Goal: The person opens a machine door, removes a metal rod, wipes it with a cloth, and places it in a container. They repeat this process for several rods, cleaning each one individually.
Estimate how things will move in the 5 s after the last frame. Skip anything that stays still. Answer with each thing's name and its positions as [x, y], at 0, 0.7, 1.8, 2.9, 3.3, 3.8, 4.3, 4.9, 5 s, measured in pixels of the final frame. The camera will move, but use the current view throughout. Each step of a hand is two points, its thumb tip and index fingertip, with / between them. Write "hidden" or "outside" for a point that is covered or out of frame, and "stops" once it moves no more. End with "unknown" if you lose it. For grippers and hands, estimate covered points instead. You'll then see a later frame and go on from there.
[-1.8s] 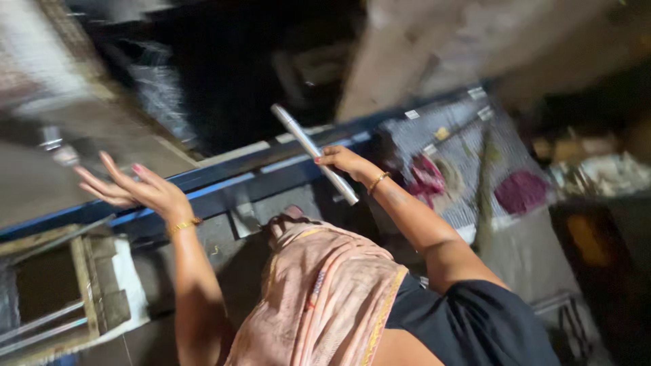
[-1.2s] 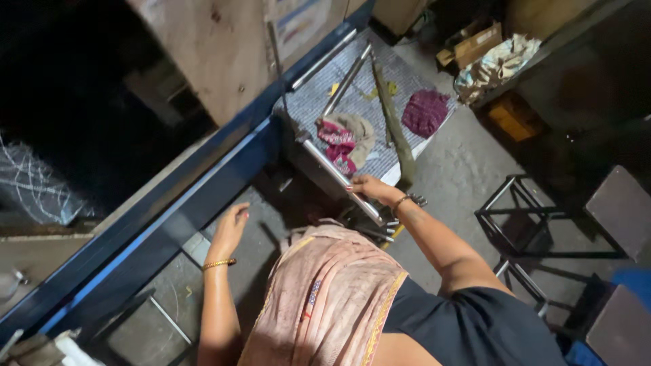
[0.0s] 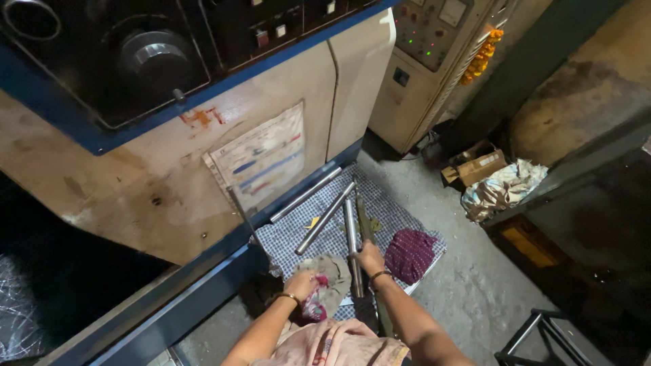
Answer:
dark metal rod with bright ends: [325, 218] [325, 218] [327, 218] [305, 244] [227, 288] [117, 357] [5, 301] outside outside
beige rag with pink floral border: [325, 285] [318, 260] [324, 277] [324, 277] [324, 277] [324, 277] [324, 277] hidden hidden
left hand: [320, 280]/[318, 272] [317, 249]/[321, 249] [302, 232]/[307, 234] [247, 279]/[256, 264] [171, 340]/[190, 315] outside outside outside outside
right hand: [349, 253]/[363, 246] [316, 245]/[321, 252] [311, 232]/[316, 226] [302, 245]/[295, 237] [222, 302]/[209, 288] [116, 361]/[107, 345] [28, 294]/[27, 275] outside outside

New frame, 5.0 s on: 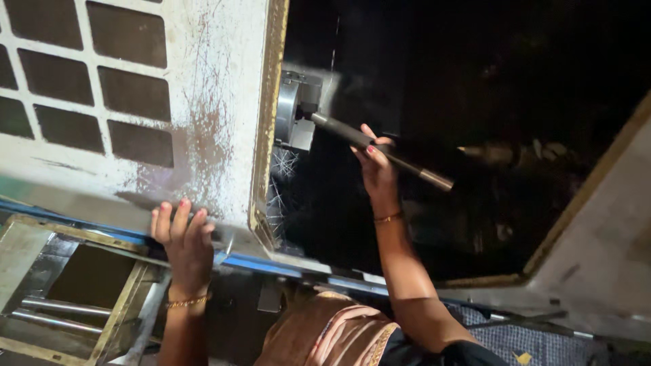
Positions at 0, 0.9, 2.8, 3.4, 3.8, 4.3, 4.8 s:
dark metal rod with bright ends: [380, 150] [375, 128] hidden [382, 140] stops
left hand: [207, 222]/[203, 213] [200, 226]/[202, 219] [178, 220]/[172, 203] [185, 218]/[177, 201] stops
right hand: [371, 150]/[377, 140] [374, 132]/[378, 122] unknown

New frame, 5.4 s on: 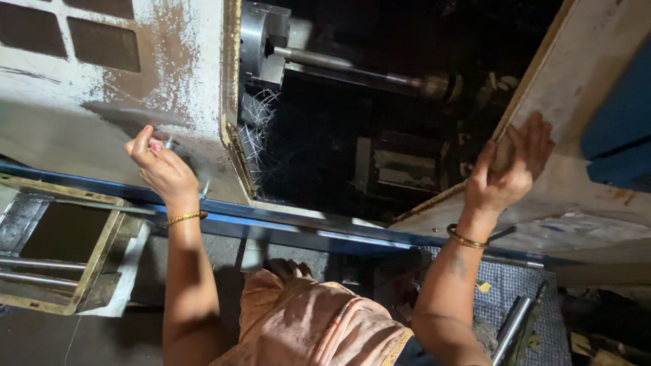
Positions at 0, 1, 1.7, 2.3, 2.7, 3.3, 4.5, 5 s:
sliding machine door with window grid and handle: [117, 91] [117, 91] [117, 91] [117, 91] [117, 91] [233, 121] [267, 119] [283, 179]
left hand: [156, 145]/[145, 128] [155, 144]/[145, 129] [152, 147]/[141, 127] [146, 147]/[106, 141] [150, 141]/[108, 134] [257, 173]/[231, 155] [370, 211]/[377, 181] [384, 323]/[391, 315]
right hand: [494, 141]/[506, 128] [498, 142]/[505, 130] [492, 143]/[506, 130] outside outside [465, 211]/[496, 191] [462, 223]/[491, 188] [446, 307]/[439, 296]

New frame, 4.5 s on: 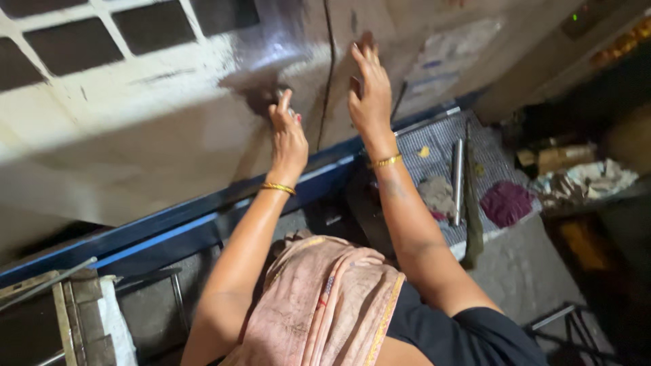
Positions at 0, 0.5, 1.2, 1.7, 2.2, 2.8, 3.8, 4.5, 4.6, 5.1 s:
shiny steel tube: [458, 183] [458, 183] [458, 183] [458, 183] [458, 183] [458, 183] [458, 183] [441, 187] [440, 188] [454, 179]
beige rag with pink floral border: [436, 197] [436, 197] [436, 197] [419, 188] [439, 165] [403, 190] [399, 185] [392, 185] [394, 182] [410, 179]
sliding machine door with window grid and handle: [178, 86] [220, 130] stops
left hand: [296, 118]/[286, 92] [348, 186]/[351, 179] [387, 204]/[388, 203] [394, 193]/[395, 192] [395, 193]/[395, 188] [408, 172]/[421, 169] [396, 178]/[404, 184] [384, 163]/[395, 166] [393, 164]/[404, 167] [396, 159]/[419, 149]
right hand: [354, 86]/[354, 49] [382, 154]/[376, 151] [421, 198]/[419, 196] [431, 185]/[430, 180] [453, 148]/[455, 135] [439, 173]/[432, 162] [404, 184]/[387, 175] [425, 218]/[443, 212] [425, 218]/[442, 211] [439, 195]/[440, 200]

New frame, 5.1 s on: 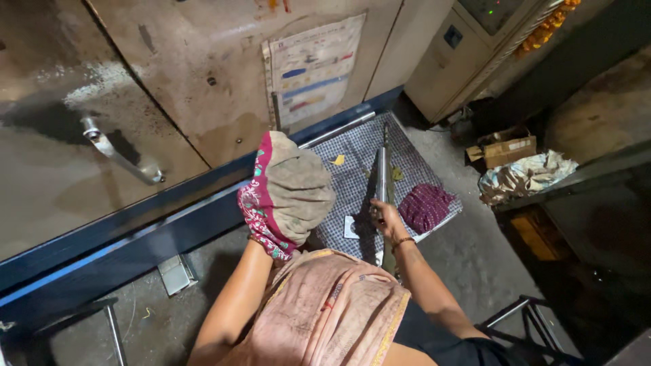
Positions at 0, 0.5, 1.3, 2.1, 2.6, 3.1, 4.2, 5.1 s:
shiny steel tube: [380, 183] [331, 154] [228, 182] [286, 172] [280, 183] [272, 141] [232, 205] [228, 233]
beige rag with pink floral border: [286, 193] [301, 186] [205, 168] [189, 169] [250, 180] [313, 192] [300, 220] [307, 237]
left hand: [273, 173]/[296, 161] [305, 185]/[311, 173] [210, 160]/[209, 146] [184, 165]/[204, 157] [249, 165]/[266, 153] [336, 181]/[337, 170] [186, 170]/[202, 179] [159, 239]/[167, 249]
right hand: [370, 200]/[372, 204] [340, 214]/[345, 198] [309, 232]/[308, 212] [337, 223]/[341, 202] [364, 178]/[332, 194] [377, 163]/[332, 153] [321, 238]/[305, 193] [319, 253]/[302, 224]

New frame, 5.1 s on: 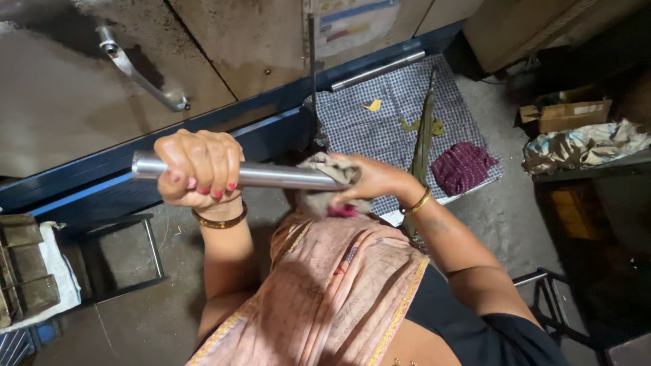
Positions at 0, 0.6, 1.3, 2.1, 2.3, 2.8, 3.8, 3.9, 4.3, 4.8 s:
shiny steel tube: [244, 174] [222, 153] [244, 102] [338, 130] [329, 136] [308, 150] [248, 157] [235, 161] [152, 198] [85, 294]
beige rag with pink floral border: [330, 183] [328, 144] [337, 171] [367, 127] [353, 140] [387, 118] [365, 141] stops
cleaning stick wrapped in olive cloth: [422, 150] [422, 150] [422, 150] [422, 150] [422, 150] [422, 150] [438, 166] [441, 170] [413, 157] [290, 303]
left hand: [177, 169]/[186, 180] [150, 138]/[169, 153] [265, 108]/[264, 95] [341, 151]/[336, 143] [363, 164]/[360, 145] [328, 152]/[320, 161] [270, 148]/[259, 159] [258, 151]/[248, 164] [130, 178]/[149, 197] [29, 295]/[58, 307]
right hand: [341, 200]/[326, 168] [345, 180]/[334, 148] [336, 174]/[334, 157] [362, 149]/[359, 142] [365, 129]/[362, 125] [394, 103]/[393, 102] [436, 155]/[436, 155] [440, 159]/[440, 159] [414, 171]/[421, 166] [392, 201]/[371, 197]

